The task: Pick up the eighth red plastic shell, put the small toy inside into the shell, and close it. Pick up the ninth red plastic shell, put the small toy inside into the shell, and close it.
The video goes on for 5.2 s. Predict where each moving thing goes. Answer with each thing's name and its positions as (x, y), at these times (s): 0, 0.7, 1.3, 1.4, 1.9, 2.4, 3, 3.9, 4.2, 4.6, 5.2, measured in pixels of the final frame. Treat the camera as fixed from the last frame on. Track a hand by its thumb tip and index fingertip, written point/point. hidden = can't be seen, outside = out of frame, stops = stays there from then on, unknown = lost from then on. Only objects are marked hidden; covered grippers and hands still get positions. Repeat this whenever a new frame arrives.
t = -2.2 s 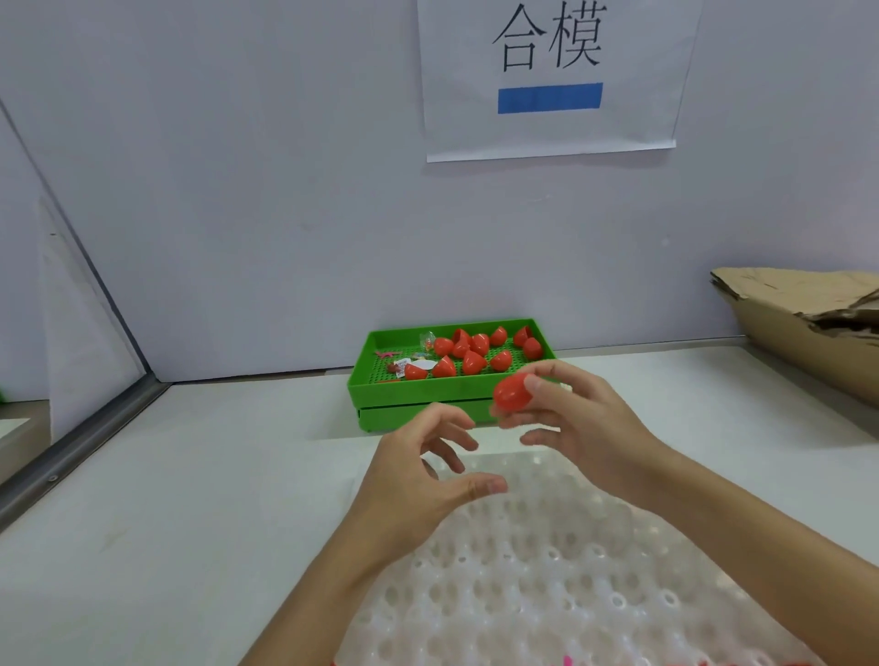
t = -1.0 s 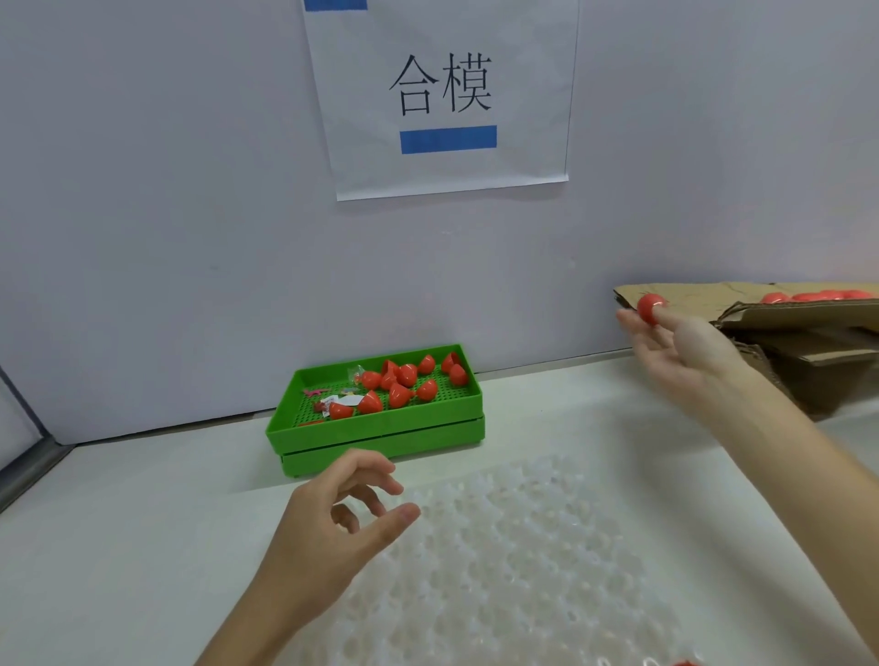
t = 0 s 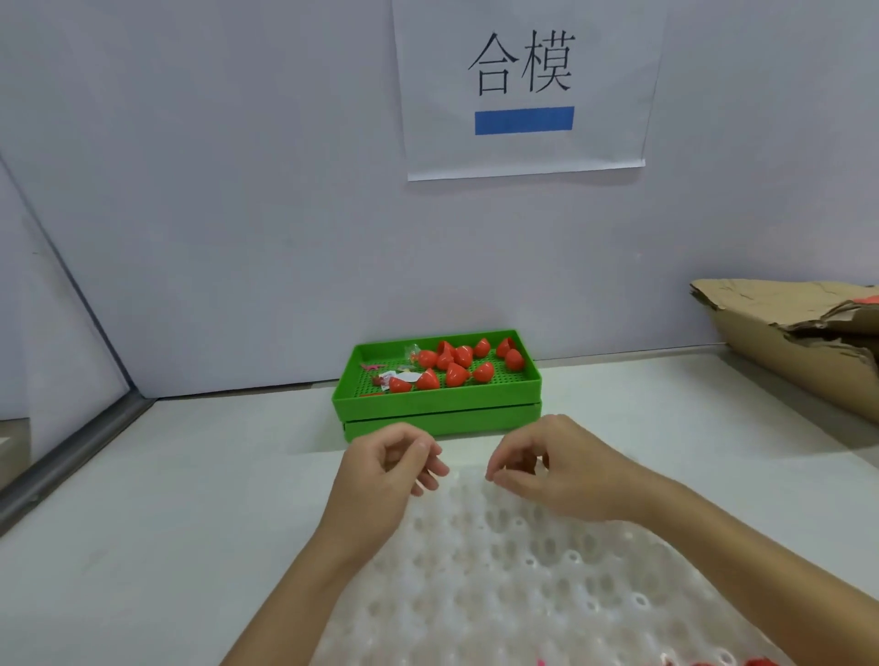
red hinged plastic egg shell with small toy: hidden (362, 642) (362, 642) (362, 642) (362, 642) (362, 642) (362, 642) (362, 642) (348, 643) (338, 588) (450, 467)
white plastic egg tray: (529, 584) (539, 579) (556, 559) (557, 558) (559, 562) (551, 586) stops
left hand: (418, 442)/(438, 458) (394, 424)/(403, 447) (408, 524)/(414, 519) (410, 500)/(410, 502) (382, 482)/(373, 513) (385, 483)/(373, 472) (353, 544)/(359, 551) (346, 612)/(326, 632) (335, 607)/(321, 627) (328, 561)/(316, 583) (437, 447)/(428, 461)
right hand: (492, 473)/(487, 485) (506, 475)/(505, 487) (550, 446)/(537, 447) (557, 440)/(542, 437) (559, 439)/(546, 422) (545, 444)/(532, 429) (546, 443)/(532, 430) (546, 441)/(532, 430) stops

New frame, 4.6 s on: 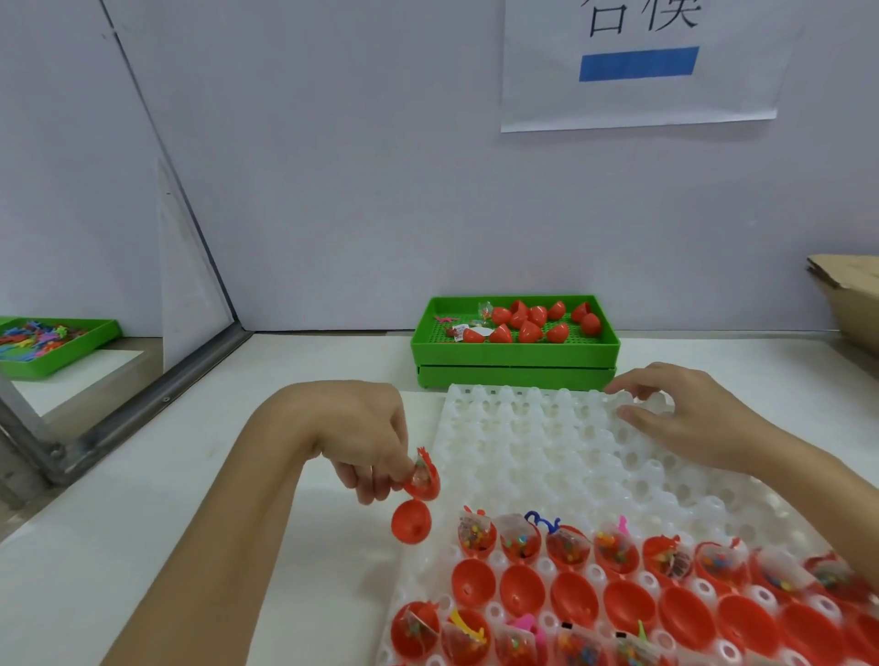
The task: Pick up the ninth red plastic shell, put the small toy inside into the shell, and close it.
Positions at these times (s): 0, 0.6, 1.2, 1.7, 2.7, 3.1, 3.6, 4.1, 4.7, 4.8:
red hinged plastic egg shell with small toy: (418, 499) (524, 412) (579, 414) (571, 387) (547, 390) stops
left hand: (408, 476)/(398, 491) (511, 393)/(503, 405) (579, 377)/(569, 394) (558, 433)/(561, 388) (553, 398)/(566, 382) (560, 406)/(572, 388) stops
right hand: (619, 406)/(603, 394) (617, 399)/(607, 392) (591, 414)/(578, 398) (581, 392)/(577, 381) (582, 399)/(578, 387) (585, 384)/(584, 388) (599, 375)/(589, 375) (594, 376)/(578, 374) (605, 382)/(570, 392) (601, 385)/(561, 389)

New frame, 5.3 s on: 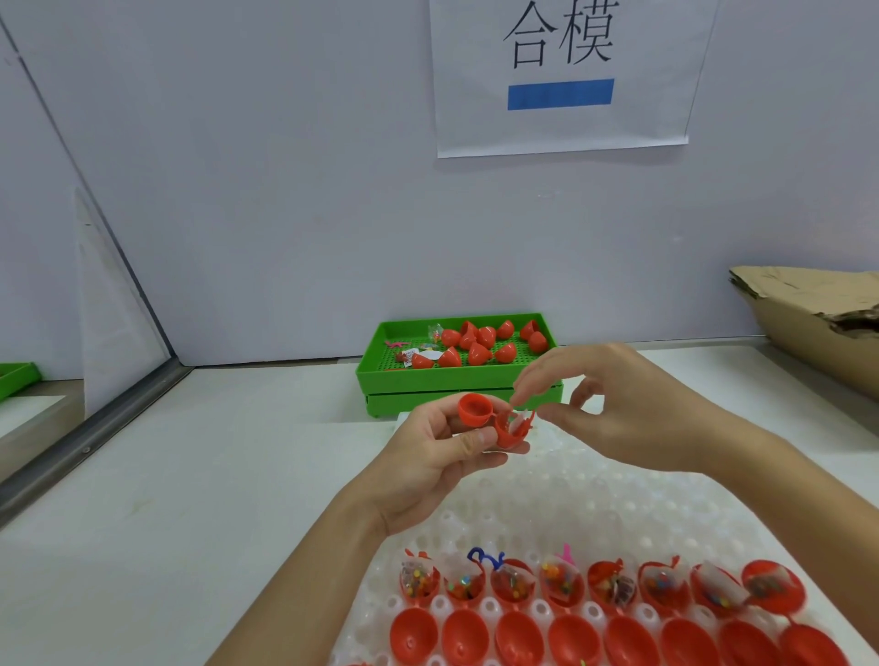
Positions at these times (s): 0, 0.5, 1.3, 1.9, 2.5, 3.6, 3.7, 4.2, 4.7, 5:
red hinged plastic egg shell with small toy: (493, 419) (496, 423) (493, 420) (491, 417) (466, 350) (524, 347) (524, 345) (531, 349) stops
left hand: (500, 427)/(513, 407) (503, 434)/(518, 411) (500, 431)/(514, 409) (499, 431)/(511, 406) (489, 356)/(474, 328) (520, 373)/(500, 331) (518, 369)/(501, 331) (532, 374)/(516, 344) (526, 377)/(524, 341) (525, 372)/(526, 341)
right hand: (534, 409)/(511, 410) (513, 423)/(499, 421) (522, 412)/(517, 412) (534, 394)/(513, 388) (501, 378)/(503, 404) (548, 328)/(532, 334) (549, 332)/(530, 334) (551, 318)/(527, 337) (547, 348)/(521, 331) (541, 364)/(524, 341)

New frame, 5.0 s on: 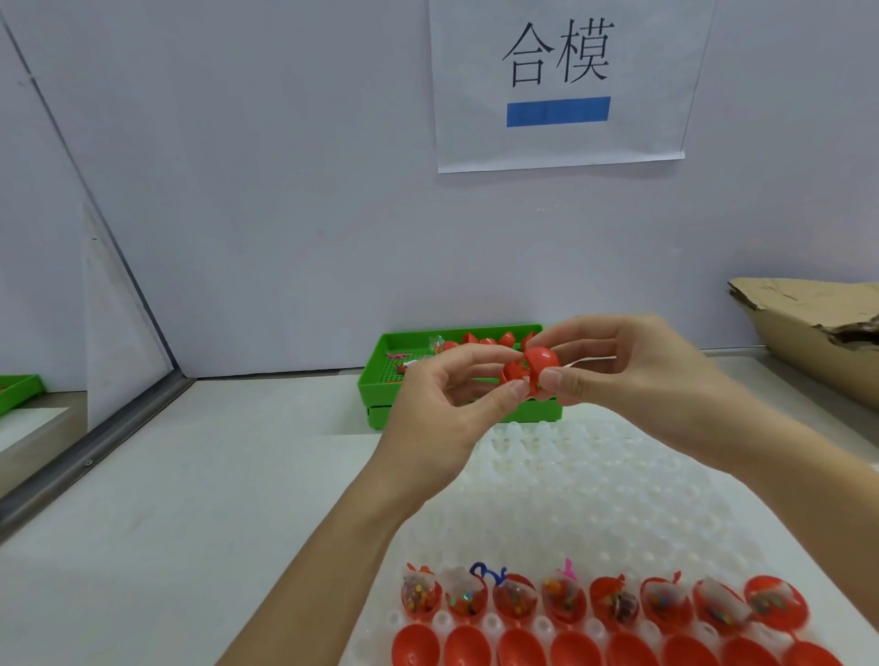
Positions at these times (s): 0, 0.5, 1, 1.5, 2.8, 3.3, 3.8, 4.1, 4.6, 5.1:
left hand: (525, 385)/(526, 355) (540, 387)/(533, 363) (517, 368)/(534, 342) (521, 375)/(528, 362) (532, 376)/(529, 331) (531, 366)/(535, 338) (542, 375)/(526, 332) (543, 375)/(528, 329) (535, 385)/(530, 327) (541, 386)/(531, 330)
right hand: (541, 378)/(523, 355) (534, 377)/(524, 354) (537, 374)/(527, 350) (534, 389)/(523, 356) (537, 368)/(530, 351) (541, 355)/(531, 346) (539, 353)/(527, 346) (541, 357)/(528, 343) (536, 363)/(516, 333) (537, 363)/(523, 342)

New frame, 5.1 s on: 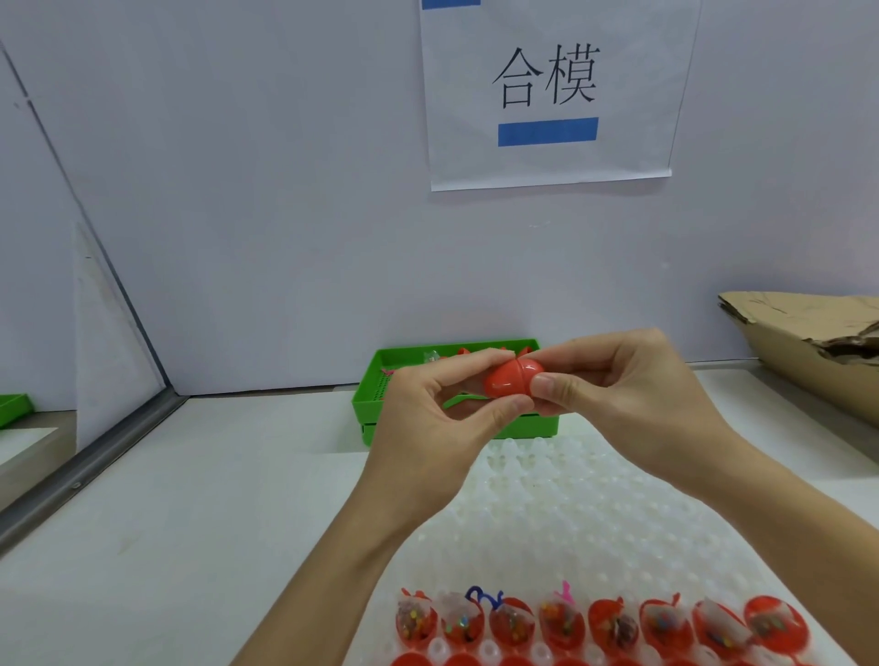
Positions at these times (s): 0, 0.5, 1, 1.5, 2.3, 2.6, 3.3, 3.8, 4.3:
red hinged plastic egg shell with small toy: (514, 378) (516, 387) (514, 391) (516, 403) (506, 394) (500, 383) (509, 388) (511, 402) (517, 393)
left hand: (535, 405)/(524, 349) (526, 409)/(521, 355) (521, 409)/(524, 361) (491, 416)/(520, 376) (517, 410)/(521, 365) (515, 399)/(507, 352) (520, 403)/(516, 378) (513, 418)/(524, 397) (536, 412)/(526, 384)
right hand: (530, 383)/(516, 362) (524, 398)/(518, 374) (524, 399)/(516, 381) (524, 412)/(506, 395) (517, 400)/(502, 384) (526, 385)/(498, 369) (527, 381)/(513, 388) (524, 393)/(526, 406) (528, 390)/(526, 391)

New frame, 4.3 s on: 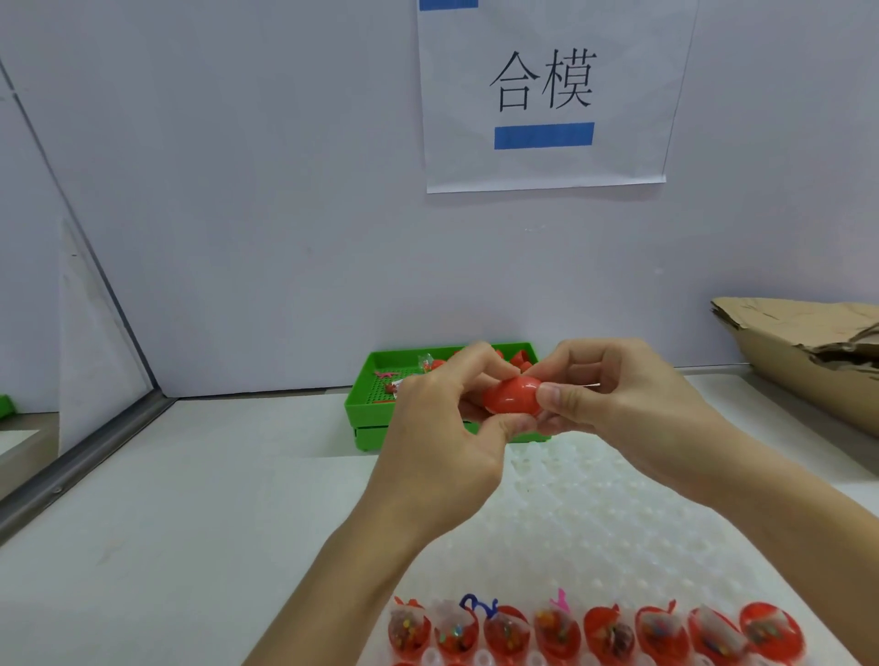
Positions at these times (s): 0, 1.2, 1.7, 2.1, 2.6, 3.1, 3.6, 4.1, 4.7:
red hinged plastic egg shell with small toy: (514, 397) (509, 392) (513, 398) (506, 392) (515, 392) (524, 392) (481, 371) (477, 367) (509, 388)
left hand: (533, 416)/(523, 388) (527, 406)/(520, 363) (522, 408)/(529, 373) (540, 395)/(530, 372) (536, 396)/(534, 369) (547, 414)/(539, 361) (475, 359)/(502, 369) (493, 377)/(483, 346) (543, 406)/(523, 351)
right hand: (525, 394)/(523, 396) (511, 392)/(482, 377) (518, 380)/(488, 394) (515, 373)/(482, 393) (520, 372)/(481, 390) (532, 350)/(492, 396) (551, 350)/(502, 414) (533, 372)/(503, 400) (511, 380)/(490, 387)

